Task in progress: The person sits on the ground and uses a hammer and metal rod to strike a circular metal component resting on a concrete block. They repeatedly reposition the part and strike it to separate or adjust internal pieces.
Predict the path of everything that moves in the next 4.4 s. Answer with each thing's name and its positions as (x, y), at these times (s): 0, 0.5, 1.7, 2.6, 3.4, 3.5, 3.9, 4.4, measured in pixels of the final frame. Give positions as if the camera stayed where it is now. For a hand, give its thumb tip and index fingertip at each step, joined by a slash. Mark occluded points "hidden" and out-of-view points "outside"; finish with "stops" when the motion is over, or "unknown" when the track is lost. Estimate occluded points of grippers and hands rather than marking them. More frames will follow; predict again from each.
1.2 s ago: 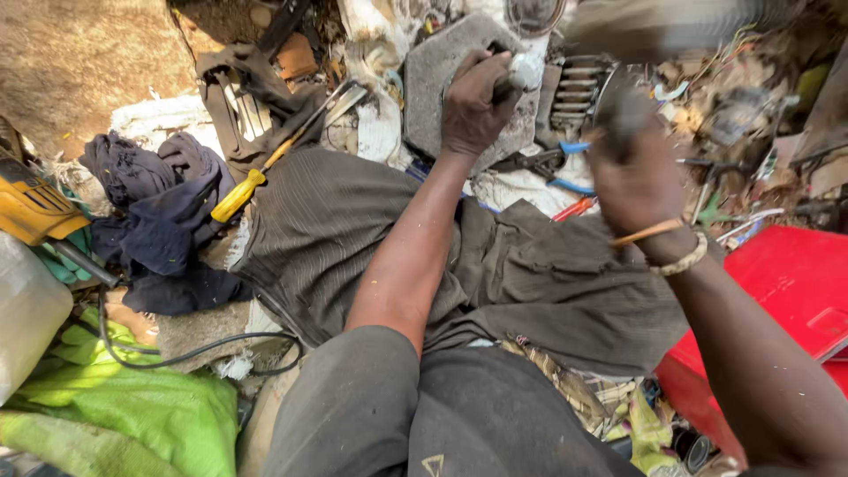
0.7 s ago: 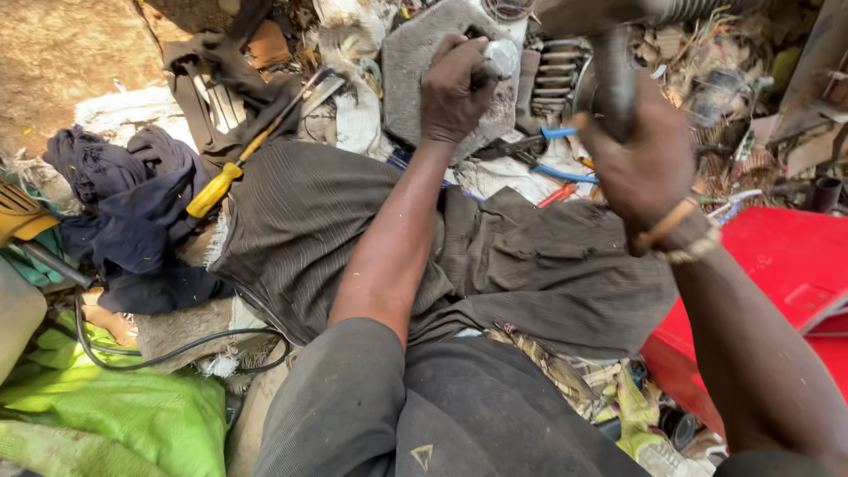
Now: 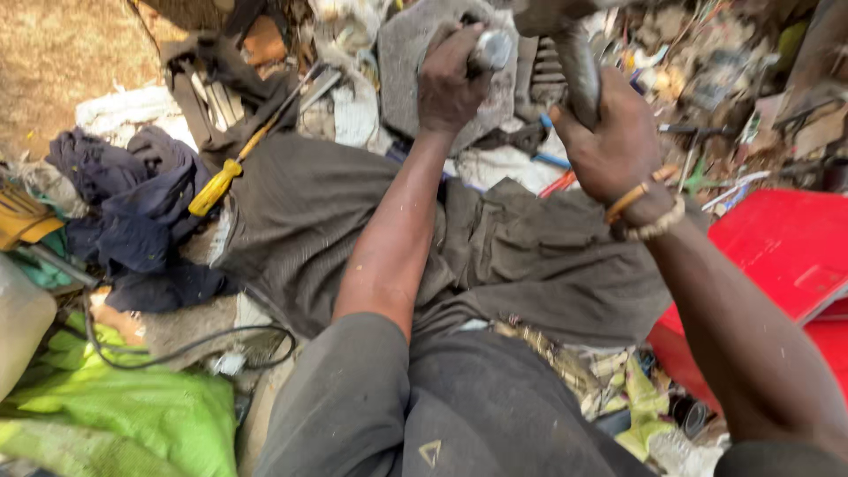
steel hammer: (574, 56) (592, 76) (490, 222) stops
short metal rod: (488, 53) (486, 66) hidden hidden hidden hidden (325, 78) (325, 78)
ribbed aluminium pulley disc: hidden hidden (327, 5) (367, 9) (365, 32) (368, 34) (449, 79) (532, 144)
left hand: (497, 59)/(488, 37) (505, 60)/(493, 31) (352, 6)/outside (381, 6)/outside (318, 31)/(357, 16) (302, 31)/(361, 7) (470, 138)/(417, 3) (487, 125)/(454, 38)
right hand: (560, 97)/(588, 101) (547, 147)/(570, 146) (482, 90)/(489, 80) (524, 193)/(517, 138) (484, 47)/outside (463, 83)/(473, 13) (509, 125)/(489, 117) (559, 156)/(557, 142)

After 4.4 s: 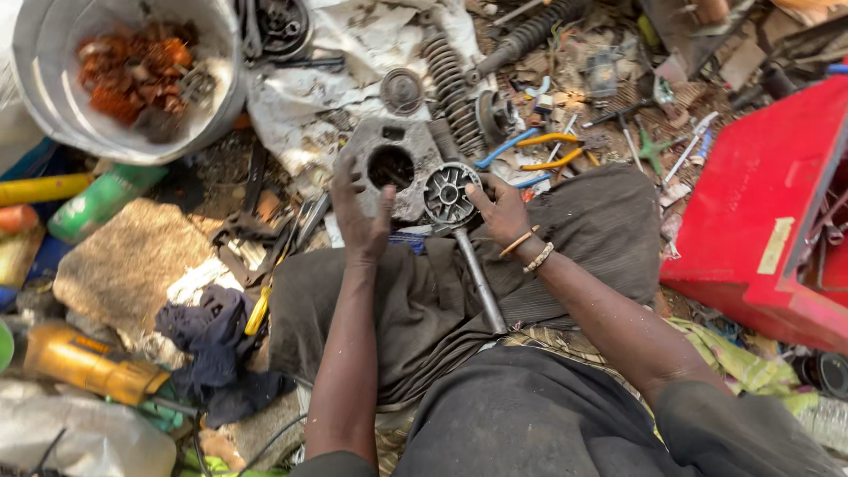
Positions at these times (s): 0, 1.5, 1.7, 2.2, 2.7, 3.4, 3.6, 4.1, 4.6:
ribbed aluminium pulley disc: (452, 193) outside outside hidden hidden hidden hidden hidden hidden
dark steel pulley with hub: (496, 117) (496, 117) (496, 117) (496, 117) (496, 117) (496, 117) (483, 109) (444, 120) (379, 168)
left hand: (392, 191)/(346, 158) (327, 171)/(319, 164) (322, 166)/(317, 157) (319, 197)/(315, 200) (278, 356)/(271, 356) (317, 281)/(278, 274) (313, 281)/(275, 275) (300, 285)/(260, 276) (307, 367)/(290, 362)
right hand: (467, 190)/(468, 184) outside (399, 137)/(394, 146) (489, 292)/(494, 277) (508, 342)/(502, 321) (481, 158)/(500, 142) (467, 132)/(496, 90) (446, 127)/(451, 98) (377, 171)/(372, 136)

